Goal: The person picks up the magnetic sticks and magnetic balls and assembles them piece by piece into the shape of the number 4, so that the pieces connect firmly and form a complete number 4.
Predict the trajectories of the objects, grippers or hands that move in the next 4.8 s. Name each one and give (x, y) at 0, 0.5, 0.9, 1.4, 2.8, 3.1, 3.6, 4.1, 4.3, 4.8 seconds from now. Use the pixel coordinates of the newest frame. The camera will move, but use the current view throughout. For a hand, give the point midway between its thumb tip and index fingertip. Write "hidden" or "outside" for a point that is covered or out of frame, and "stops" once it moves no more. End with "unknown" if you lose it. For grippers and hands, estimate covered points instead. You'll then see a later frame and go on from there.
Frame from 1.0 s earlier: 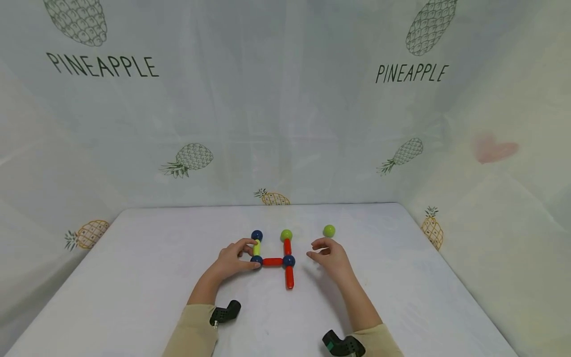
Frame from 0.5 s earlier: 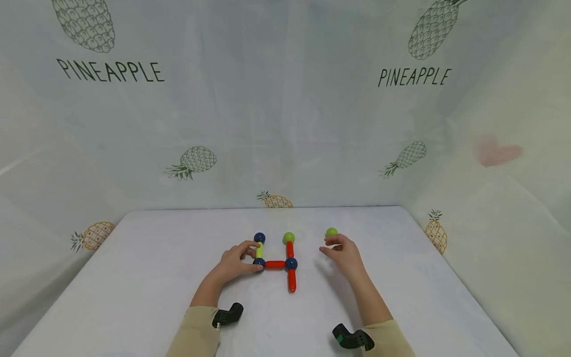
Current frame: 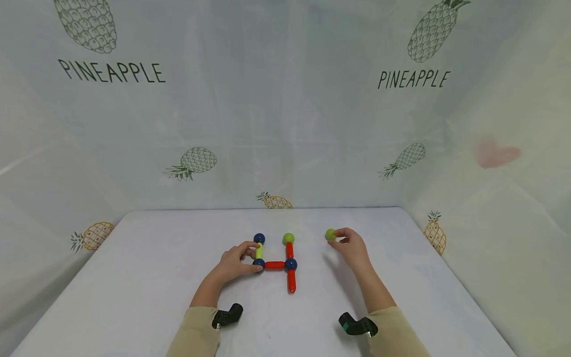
green magnetic ball: (331, 235) (332, 235) (332, 235) (329, 234) (325, 239) (322, 242) (319, 248) (313, 255) (310, 257) (304, 267)
right hand: (335, 241) (334, 235) (334, 235) (331, 235) (325, 241) (322, 244) (319, 251) (311, 257) (309, 259) (302, 269)

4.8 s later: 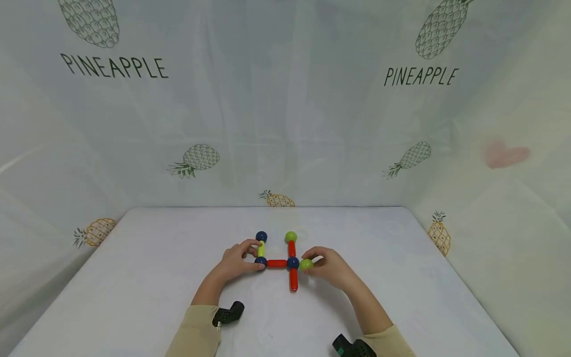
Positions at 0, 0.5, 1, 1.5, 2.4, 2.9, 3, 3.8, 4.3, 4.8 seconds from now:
green magnetic ball: (306, 266) (302, 275) (297, 284) (297, 291) (296, 295) stops
right hand: (304, 268) (298, 280) (293, 290) (294, 299) (292, 304) (291, 304) (290, 304) (289, 303) (292, 297) (301, 279)

